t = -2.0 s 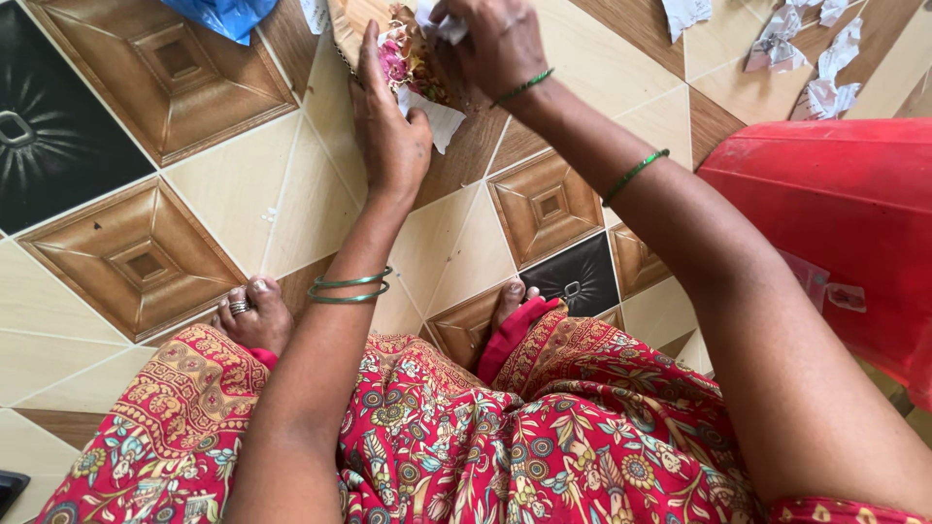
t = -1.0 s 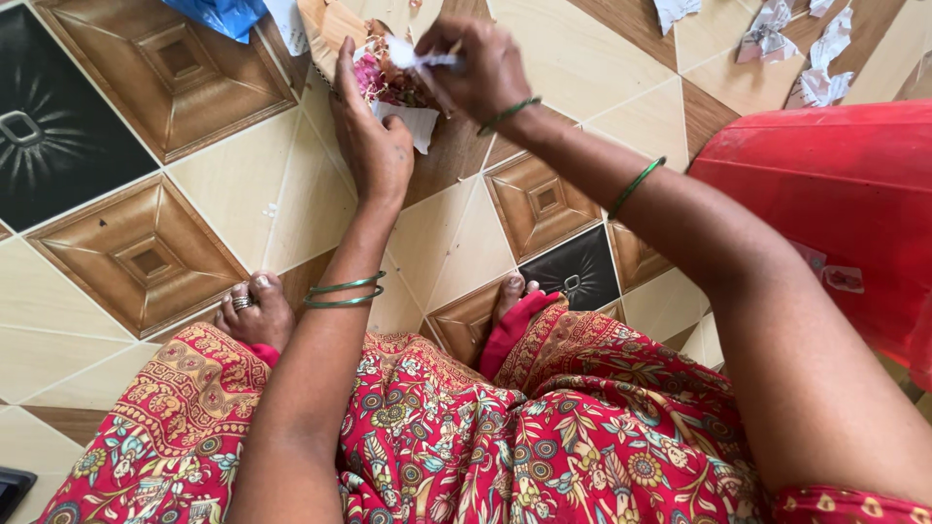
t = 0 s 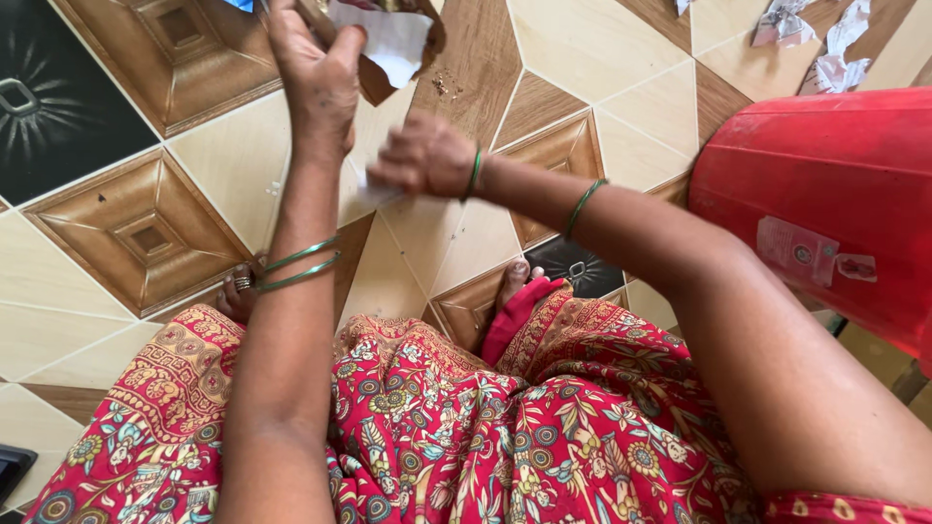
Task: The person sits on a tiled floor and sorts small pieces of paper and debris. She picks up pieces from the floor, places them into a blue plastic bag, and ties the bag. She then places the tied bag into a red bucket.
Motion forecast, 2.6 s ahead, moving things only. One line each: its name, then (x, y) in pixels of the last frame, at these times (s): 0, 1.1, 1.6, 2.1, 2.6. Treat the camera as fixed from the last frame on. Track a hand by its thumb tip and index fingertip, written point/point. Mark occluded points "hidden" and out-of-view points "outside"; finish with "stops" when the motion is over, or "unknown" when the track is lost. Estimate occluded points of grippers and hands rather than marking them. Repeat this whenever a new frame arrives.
brown cardboard piece with scraps and debris: (382, 32) (357, 33) (378, 45) (391, 45) (386, 53)
crumpled white paper scrap: (379, 189) (433, 22) (467, 32) (580, 8) (517, 8)
left hand: (358, 28)/outside (331, 30)/outside (362, 60)/outside (373, 66)/outside (368, 64)/outside
right hand: (396, 179)/(376, 166) (430, 27)/(425, 13) (496, 40)/(487, 40) (573, 12)/(579, 1) (510, 9)/outside

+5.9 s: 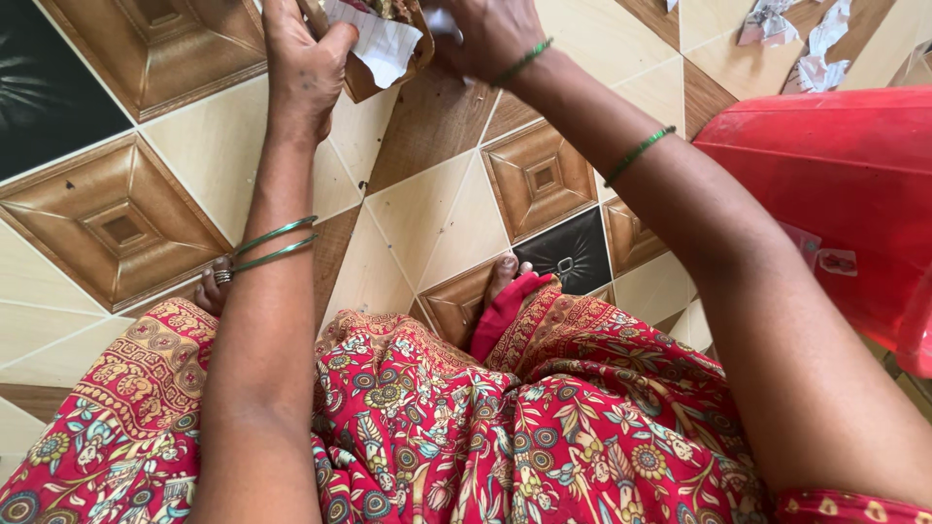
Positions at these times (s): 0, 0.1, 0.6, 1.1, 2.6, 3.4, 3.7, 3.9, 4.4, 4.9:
brown cardboard piece with scraps and debris: (379, 32) (377, 36) (376, 35) (383, 34) (375, 29) (409, 32) (418, 29) (416, 21) outside outside
crumpled white paper scrap: (444, 25) (459, 86) (471, 88) (475, 78) (523, 58) (441, 55) (419, 30) (410, 20) (443, 0) outside
left hand: (350, 29)/outside (350, 27)/outside (354, 35)/outside (357, 36)/outside (348, 29)/outside (404, 63)/outside (420, 59)/outside (431, 48)/outside (433, 37)/outside (429, 15)/outside
right hand: (429, 46)/(437, 19) (436, 73)/(436, 45) (468, 89)/(450, 53) (488, 90)/(455, 81) (508, 60)/(519, 48) (449, 25)/(450, 8) (436, 21)/(437, 4) (435, 27)/(438, 8) (449, 12)/outside (447, 19)/outside

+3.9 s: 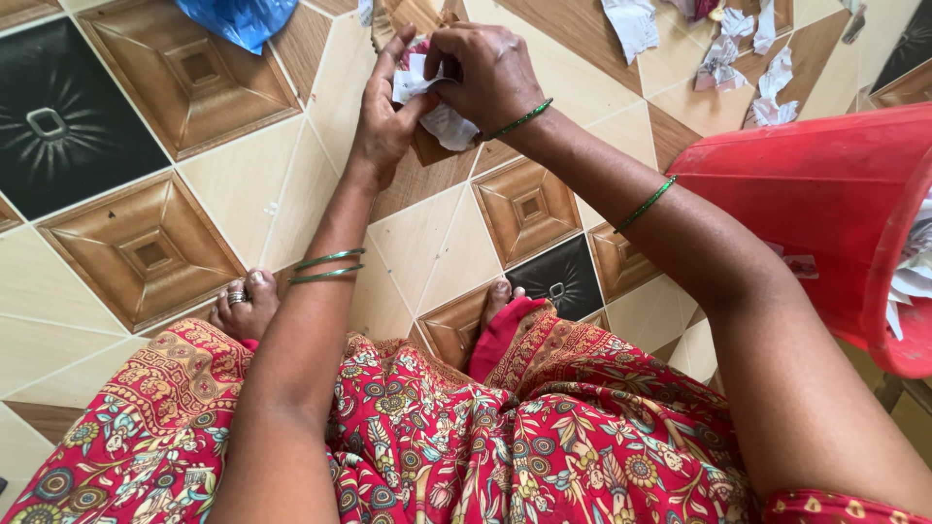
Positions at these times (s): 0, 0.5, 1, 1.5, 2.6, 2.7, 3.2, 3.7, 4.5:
blue plastic bag: (237, 19) (237, 19) (237, 19) (237, 19) outside outside (304, 11) (248, 38) (273, 146)
brown cardboard piece with scraps and debris: (419, 80) (425, 54) (421, 30) outside (480, 5) (477, 18) (448, 91) (446, 123) (466, 114)
crumpled white paper scrap: (415, 79) (442, 63) (441, 49) (435, 1) outside (496, 1) (462, 61) (440, 67) (471, 118)
left hand: (432, 101)/(411, 28) (433, 92)/(414, 18) (430, 75)/(405, 0) (440, 52)/outside outside outside outside (372, 58)/(381, 58) (426, 137)/(438, 128)
right hand: (436, 83)/(438, 68) (447, 71)/(449, 17) (445, 77)/(440, 49) (444, 40)/(437, 14) (503, 46)/(501, 25) (501, 51)/(506, 37) (482, 123)/(468, 92) (458, 116)/(455, 105) (469, 50)/(455, 50)

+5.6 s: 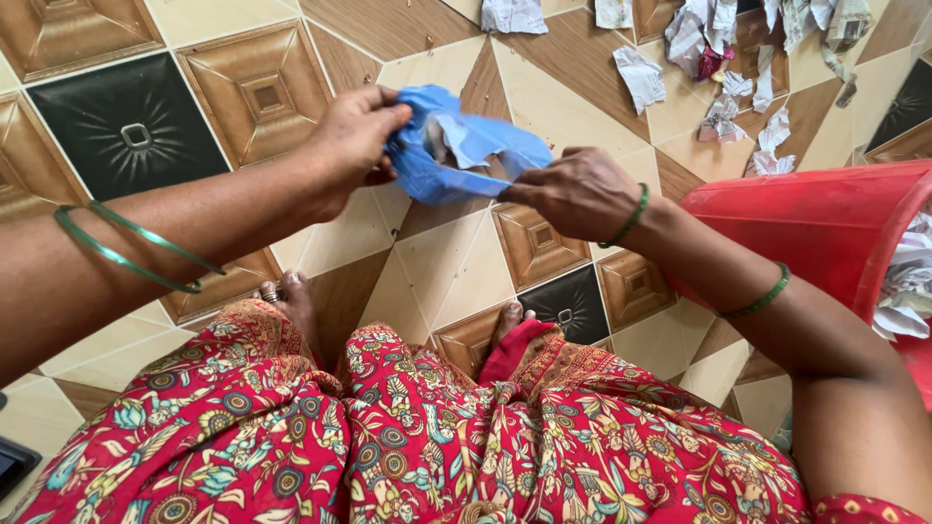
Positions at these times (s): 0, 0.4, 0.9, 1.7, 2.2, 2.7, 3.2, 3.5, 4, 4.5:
blue plastic bag: (454, 148) (454, 163) (479, 146) (440, 194) (445, 197) (466, 172) (485, 164) (485, 183) (481, 137) (500, 137)
left hand: (407, 111)/(417, 120) (423, 98)/(430, 90) (432, 108)/(421, 89) (388, 228)/(365, 211) (420, 227)/(415, 250) (476, 209)/(478, 186) (489, 186)/(453, 106) (479, 165)/(481, 128) (457, 122)/(472, 116) (480, 122)/(453, 70)
right hand: (525, 185)/(501, 186) (513, 185)/(502, 163) (532, 158)/(543, 87) (510, 197)/(518, 187) (520, 192)/(518, 181) (498, 202)/(486, 164) (493, 166)/(501, 136) (493, 170)/(497, 150) (513, 222)/(502, 150) (538, 194)/(529, 158)

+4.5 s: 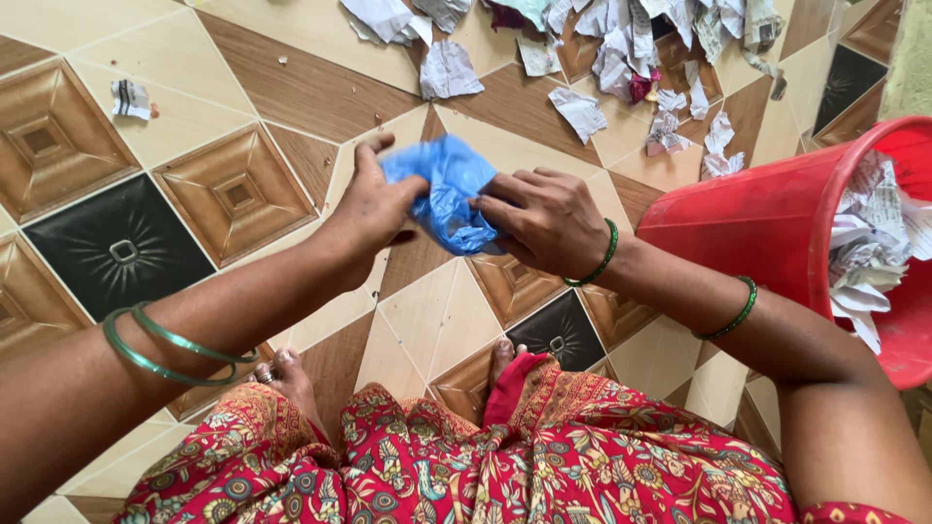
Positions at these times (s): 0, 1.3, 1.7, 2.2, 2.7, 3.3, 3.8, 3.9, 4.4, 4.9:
blue plastic bag: (449, 192) (459, 198) (451, 178) (442, 243) (405, 192) (474, 268) (474, 332) (473, 330) (444, 296) (427, 316)
left hand: (428, 182)/(399, 140) (402, 186)/(430, 182) (367, 168)/(396, 168) (396, 272)/(366, 295) (340, 224)/(321, 231) (446, 273)/(442, 270) (458, 314)/(494, 314) (465, 290)/(474, 309) (432, 234)/(430, 254) (449, 262)/(434, 297)
right hand: (491, 237)/(475, 207) (501, 230)/(486, 195) (518, 206)/(507, 181) (504, 250)/(499, 220) (508, 211)/(512, 200) (464, 276)/(461, 250) (444, 249)/(453, 240) (443, 244)/(449, 232) (439, 272)/(420, 218) (457, 278)/(426, 243)

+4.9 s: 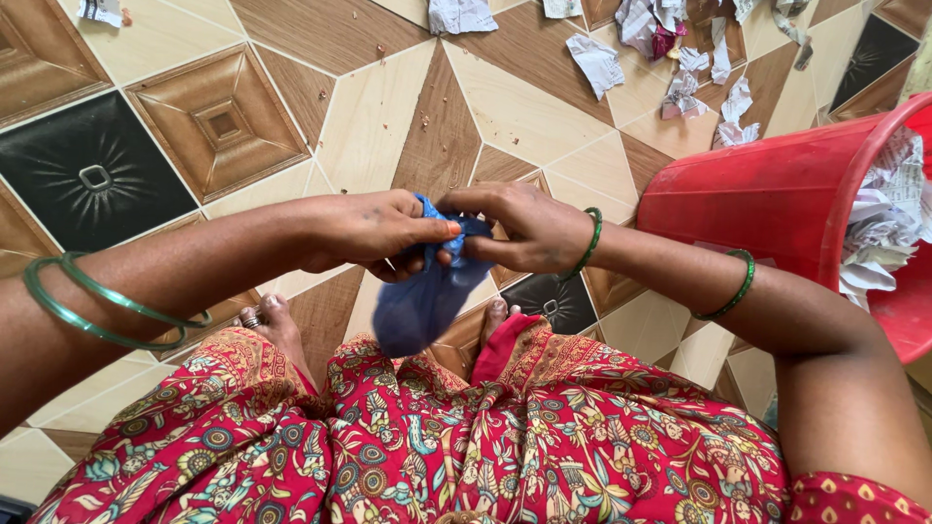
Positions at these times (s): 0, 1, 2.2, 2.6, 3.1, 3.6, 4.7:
blue plastic bag: (430, 284) (429, 214) (548, 170) (581, 199) (759, 247) outside (925, 226)
left hand: (455, 227)/(437, 264) (443, 202)/(433, 172) (490, 204)/(494, 216) (559, 211)/(573, 215) (665, 236)/(697, 183) (605, 299)/(599, 262) (533, 326)/(532, 315)
right hand: (463, 246)/(432, 206) (457, 195)/(456, 181) (552, 225)/(563, 198) (598, 204)/(642, 185) (873, 204)/(919, 191) outside (885, 289)/(892, 241)

